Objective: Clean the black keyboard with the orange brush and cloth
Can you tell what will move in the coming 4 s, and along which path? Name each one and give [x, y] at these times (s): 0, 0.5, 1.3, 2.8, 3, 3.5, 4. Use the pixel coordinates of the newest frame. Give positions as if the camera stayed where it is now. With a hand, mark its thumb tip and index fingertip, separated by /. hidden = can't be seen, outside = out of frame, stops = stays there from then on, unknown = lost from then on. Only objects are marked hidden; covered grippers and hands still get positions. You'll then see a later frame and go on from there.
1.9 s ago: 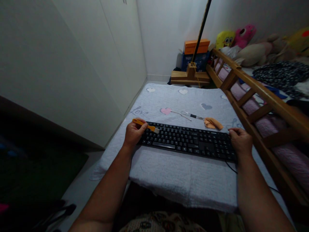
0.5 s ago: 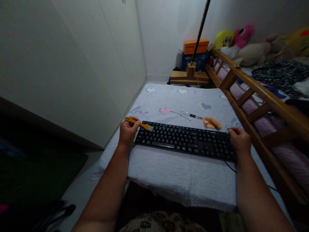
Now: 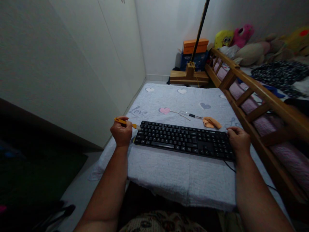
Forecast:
orange brush: [128, 124] [143, 124] [145, 126] [134, 124] [136, 125] [125, 122] [138, 126]
left hand: [128, 122]/[127, 121] [144, 123]/[141, 123] [147, 125]/[144, 125] [135, 122]/[132, 120] [136, 123]/[135, 121] [125, 120]/[123, 119] [139, 123]/[137, 123]

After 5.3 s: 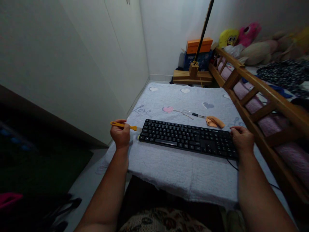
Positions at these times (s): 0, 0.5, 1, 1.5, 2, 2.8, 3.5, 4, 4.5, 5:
orange brush: [126, 126] [135, 128] [125, 125] [136, 127] [130, 125] [141, 127] [133, 126] [135, 123] [134, 124] [146, 115]
left hand: [128, 125]/[124, 122] [136, 125]/[133, 124] [126, 123]/[123, 122] [137, 125]/[135, 125] [131, 123]/[128, 123] [143, 125]/[140, 126] [133, 123]/[131, 123] [136, 121]/[133, 122] [135, 121]/[133, 123] [148, 112]/[145, 113]

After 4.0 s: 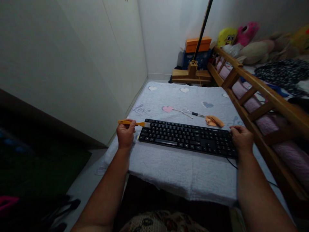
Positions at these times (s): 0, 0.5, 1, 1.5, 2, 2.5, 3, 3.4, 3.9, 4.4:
orange brush: [134, 123] [134, 123] [146, 115] [150, 118] [137, 116] [153, 119] [154, 120] [138, 116] [145, 114] [155, 117]
left hand: [135, 121]/[132, 122] [134, 121]/[132, 122] [148, 111]/[145, 112] [151, 116]/[149, 116] [136, 114]/[136, 112] [156, 117]/[152, 117] [155, 118]/[153, 118] [138, 116]/[139, 113] [146, 112]/[144, 113] [156, 115]/[154, 116]

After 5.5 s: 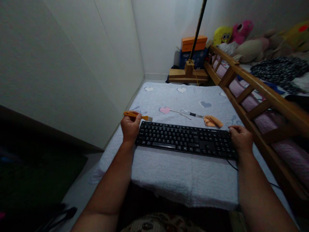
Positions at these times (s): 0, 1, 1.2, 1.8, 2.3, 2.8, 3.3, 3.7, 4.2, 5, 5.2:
orange brush: [138, 116] [137, 117] [135, 118] [130, 116] [136, 116] [145, 119] [184, 141] [187, 144] [242, 113] [225, 114] [221, 116]
left hand: [140, 114]/[138, 115] [138, 116]/[138, 115] [135, 116]/[134, 115] [132, 114]/[130, 114] [138, 113]/[135, 115] [146, 116]/[147, 119] [190, 147]/[190, 145] [191, 146]/[195, 145] [143, 109]/[142, 107] [141, 113]/[140, 111] [141, 113]/[140, 112]
right hand: [230, 129]/[229, 129] [230, 129]/[229, 129] [230, 130]/[229, 128] [230, 129]/[229, 128] [242, 127]/[243, 126] [237, 122]/[236, 122] [190, 140]/[181, 135] [192, 142]/[189, 146] [232, 114]/[241, 110] [227, 111]/[232, 112] [223, 113]/[226, 113]

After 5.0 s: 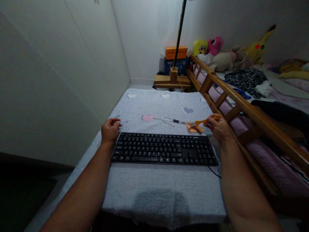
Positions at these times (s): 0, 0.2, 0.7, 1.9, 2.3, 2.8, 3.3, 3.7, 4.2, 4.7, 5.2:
orange brush: [205, 121] [202, 122] [193, 122] [182, 127] stops
orange cloth: [195, 128] [195, 128] [195, 128] [195, 128] [196, 126] [199, 124] [195, 123] [195, 125] [200, 125] [180, 145] [162, 152]
left hand: [120, 123]/[119, 121] [120, 123]/[120, 121] [121, 123]/[121, 122] [122, 123]/[122, 122] [122, 124]/[122, 122] [122, 124]/[122, 122] [122, 124]/[122, 122] [122, 124]/[122, 122] [118, 122]/[117, 121] [146, 135]/[146, 133] [167, 148]/[163, 146]
right hand: [205, 118]/[210, 118] [202, 119]/[206, 119] [195, 122]/[199, 121] [188, 131]/[185, 129] [188, 129]/[186, 130] [200, 121]/[199, 120] [194, 125]/[194, 120] [198, 125]/[194, 124] [203, 120]/[201, 120] [184, 138]/[185, 134] [163, 144]/[166, 144]

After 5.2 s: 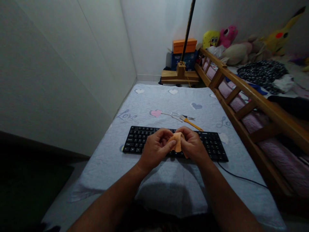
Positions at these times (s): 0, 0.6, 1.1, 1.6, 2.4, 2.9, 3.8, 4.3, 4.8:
orange cloth: [177, 142] [175, 141] [175, 146] [174, 138] [179, 133] [178, 134] [183, 136] [189, 133] [174, 130]
left hand: [177, 141]/[173, 139] [172, 138]/[168, 138] [169, 140]/[171, 141] [172, 142]/[168, 142] [132, 115]/[131, 117] [130, 118]/[129, 119] [135, 119]/[134, 119] stops
right hand: [173, 137]/[175, 137] [177, 137]/[173, 135] [175, 141]/[175, 140] [174, 143]/[171, 139] [179, 133]/[175, 134] [178, 135]/[175, 137] [183, 136]/[179, 138] [189, 132]/[186, 135] [174, 130]/[171, 133]

